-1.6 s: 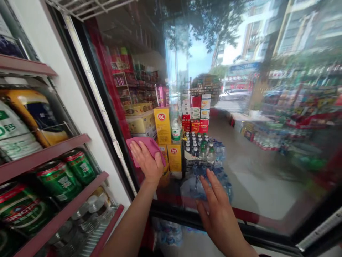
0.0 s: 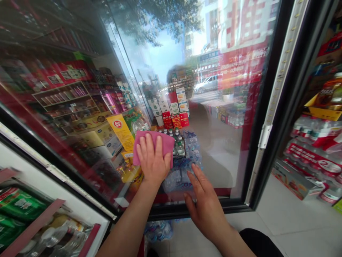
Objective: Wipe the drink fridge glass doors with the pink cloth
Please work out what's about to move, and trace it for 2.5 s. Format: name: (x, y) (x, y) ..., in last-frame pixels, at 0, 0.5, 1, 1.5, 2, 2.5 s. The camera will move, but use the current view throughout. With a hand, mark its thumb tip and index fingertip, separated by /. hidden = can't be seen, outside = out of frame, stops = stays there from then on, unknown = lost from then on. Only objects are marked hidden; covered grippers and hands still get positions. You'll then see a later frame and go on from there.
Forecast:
pink cloth: (153, 148) (182, 143) (210, 119) (227, 136) (235, 122) (232, 142)
left hand: (169, 152)/(159, 136) (197, 152)/(197, 136) (226, 133)/(232, 108) (238, 150)/(256, 133) (251, 140)/(265, 115) (245, 158)/(256, 140)
right hand: (189, 192)/(187, 173) (207, 190)/(205, 171) (217, 195)/(214, 175) (228, 201)/(222, 181) (224, 203)/(219, 184) (225, 209)/(221, 191)

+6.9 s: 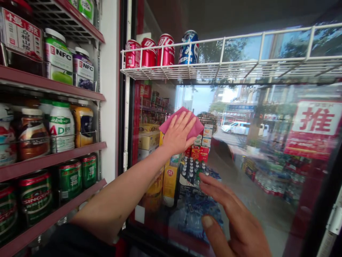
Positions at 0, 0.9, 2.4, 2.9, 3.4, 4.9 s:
pink cloth: (182, 125) (140, 127) (194, 144) (143, 158) (176, 166) (223, 145)
left hand: (195, 138)/(195, 117) (151, 126)/(139, 112) (207, 158)/(203, 136) (153, 163)/(145, 147) (189, 173)/(177, 157) (230, 159)/(234, 138)
right hand: (206, 218)/(201, 193) (176, 206)/(166, 190) (175, 229)/(166, 217) (186, 239)/(175, 231) (207, 222)/(204, 203) (251, 248)/(241, 232)

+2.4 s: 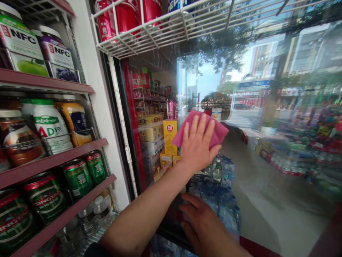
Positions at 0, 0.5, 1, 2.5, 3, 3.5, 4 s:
pink cloth: (200, 131) (145, 151) (182, 158) (239, 127) (266, 148) (328, 76) (317, 154)
left hand: (218, 145)/(211, 119) (157, 156)/(145, 139) (198, 163)/(182, 147) (249, 144)/(254, 117) (274, 175)/(298, 155) (341, 109)/outside (325, 185)/outside
right hand: (186, 224)/(176, 212) (199, 233)/(187, 225) (222, 218)/(219, 197) (282, 249)/(268, 230) outside/(274, 238) outside/(282, 244) outside/(318, 229)

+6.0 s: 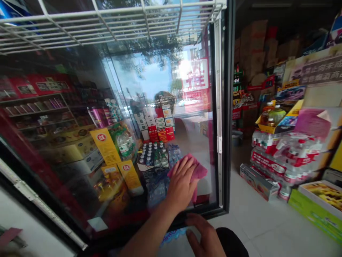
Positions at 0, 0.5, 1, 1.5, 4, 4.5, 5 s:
pink cloth: (188, 171) outside outside outside (148, 104) (193, 92) (105, 108)
left hand: (198, 179)/(198, 165) outside outside outside unknown
right hand: (186, 233)/(183, 227) outside outside outside (140, 119)/(141, 96) (183, 96)/(195, 75) (99, 124)/(93, 98)

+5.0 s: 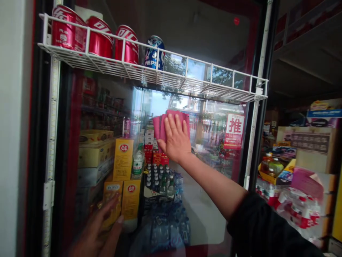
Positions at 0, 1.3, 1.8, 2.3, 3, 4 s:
pink cloth: (170, 128) (133, 127) (181, 130) (104, 125) (149, 130) (84, 147)
left hand: (118, 215)/(115, 200) (99, 198)/(90, 173) unknown
right hand: (159, 139)/(165, 118) (124, 147)/(120, 122) (168, 138)/(177, 119) (90, 143)/(81, 118) (134, 144)/(137, 122) (59, 162)/(57, 136)

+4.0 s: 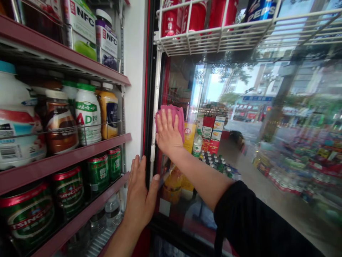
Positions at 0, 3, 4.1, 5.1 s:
pink cloth: (170, 124) outside (317, 170) (250, 154)
left hand: (155, 177)/(144, 157) (264, 199)/(244, 168) (247, 198)/(226, 168) (204, 193)/(191, 170)
right hand: (158, 132)/(157, 114) outside (290, 181)/(303, 158) (226, 161)/(240, 142)

